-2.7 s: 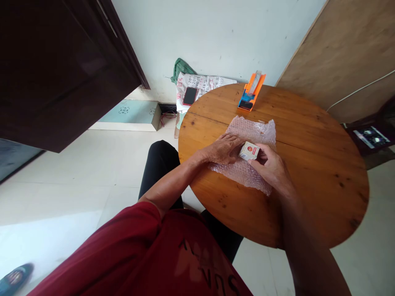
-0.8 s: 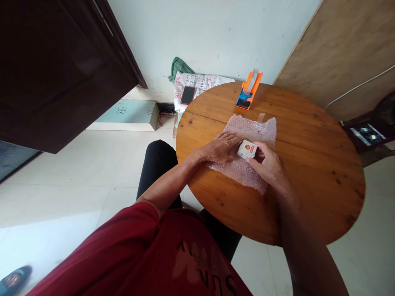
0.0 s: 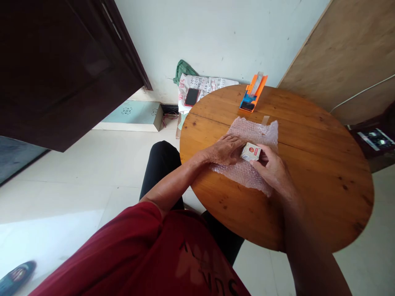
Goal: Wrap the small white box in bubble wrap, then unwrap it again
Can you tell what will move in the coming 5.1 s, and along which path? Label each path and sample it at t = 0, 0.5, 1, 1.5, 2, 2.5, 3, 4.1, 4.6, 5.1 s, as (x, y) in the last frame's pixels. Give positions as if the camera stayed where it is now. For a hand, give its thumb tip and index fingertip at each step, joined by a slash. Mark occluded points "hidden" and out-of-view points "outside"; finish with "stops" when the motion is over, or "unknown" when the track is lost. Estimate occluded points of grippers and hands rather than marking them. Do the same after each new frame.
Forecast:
left hand: (234, 160)/(248, 142) (235, 160)/(249, 142) (234, 159)/(247, 141) (225, 181)/(234, 175) (233, 174)/(230, 175) (237, 163)/(245, 160) (243, 163)/(245, 162) (249, 163)/(244, 163) (241, 170)/(243, 169) unknown
right hand: (251, 161)/(253, 145) (251, 160)/(254, 145) (251, 161)/(253, 144) (252, 161)/(252, 144) (252, 161)/(252, 146) (251, 161)/(252, 145) (250, 162)/(250, 150) (267, 151)/(259, 153) (248, 165)/(247, 150) (254, 161)/(251, 147)

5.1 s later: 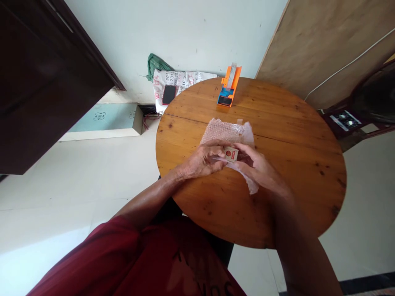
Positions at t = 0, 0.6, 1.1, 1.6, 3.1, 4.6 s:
pinkish bubble wrap sheet: (231, 148) (230, 147) (228, 147) (232, 150) (226, 147) (222, 150)
right hand: (234, 161)/(231, 145) (240, 154)/(236, 152) (237, 159)/(236, 154) (240, 155)/(244, 165) (230, 160)/(226, 160) (230, 160)/(227, 160)

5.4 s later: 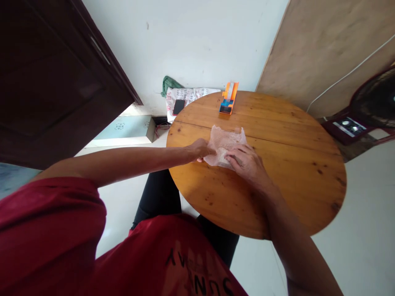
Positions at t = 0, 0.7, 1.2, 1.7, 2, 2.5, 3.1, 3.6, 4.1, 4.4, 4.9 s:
pinkish bubble wrap sheet: (225, 147) (228, 148) (231, 147) (232, 149) (234, 149) (238, 150) (239, 151) (239, 152) (240, 155) (238, 154) (236, 153)
left hand: (215, 154)/(214, 156) (220, 150)/(219, 151) (227, 152)/(226, 153) (227, 154)/(229, 156) (226, 157)/(230, 161) (225, 157)/(224, 164) (229, 160)/(230, 162) stops
right hand: (228, 156)/(226, 158) (228, 156)/(225, 158) (229, 157)/(224, 158) (231, 157)/(228, 160) (232, 158)/(232, 154) (241, 158)/(236, 157) (237, 144)/(230, 143) (242, 144)/(238, 141) (254, 169)/(256, 170) (245, 166)/(249, 174) (241, 160)/(244, 169)

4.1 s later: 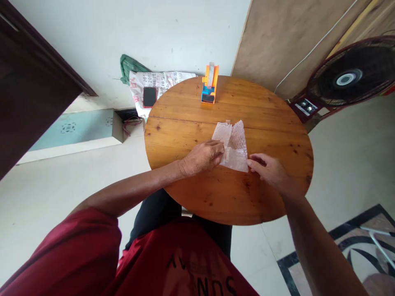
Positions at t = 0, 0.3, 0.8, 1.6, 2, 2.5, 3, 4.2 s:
pinkish bubble wrap sheet: (231, 148) (229, 147) (227, 147) (224, 144) stops
left hand: (220, 155)/(221, 157) (220, 155)/(222, 157) (222, 157)/(220, 158) (222, 156)/(224, 155) (222, 156)/(223, 157) (216, 153)/(223, 152) (221, 154)/(223, 142) (222, 157)/(218, 157)
right hand: (247, 161)/(247, 160) (237, 159)/(241, 165) (235, 154)/(237, 162) (226, 152)/(225, 157) (227, 157)/(222, 156) (222, 160)/(222, 159) (223, 161)/(222, 160) (238, 145)/(232, 145)

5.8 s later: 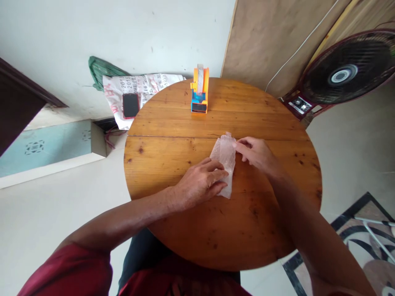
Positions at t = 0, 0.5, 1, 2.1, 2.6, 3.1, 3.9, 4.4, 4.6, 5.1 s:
pinkish bubble wrap sheet: (224, 164) (223, 166) (224, 166) (225, 168) (221, 177) (219, 184) (219, 189) (221, 187) (220, 188) (224, 189)
left hand: (226, 183)/(228, 177) (226, 182)/(228, 177) (226, 183)/(228, 177) (223, 181)/(225, 175) (219, 179)/(212, 159) (218, 179)/(218, 171) (214, 192)/(219, 181) (211, 193)/(215, 188) (210, 195)/(216, 188) (221, 193)/(216, 182)
right hand: (232, 144)/(235, 148) (227, 145)/(230, 149) (228, 144)/(234, 149) (227, 158)/(234, 161) (226, 176)/(230, 176) (223, 194)/(220, 195) (225, 196)/(222, 199) (231, 201)/(217, 196) (233, 202)/(217, 196) (230, 199)/(224, 181)

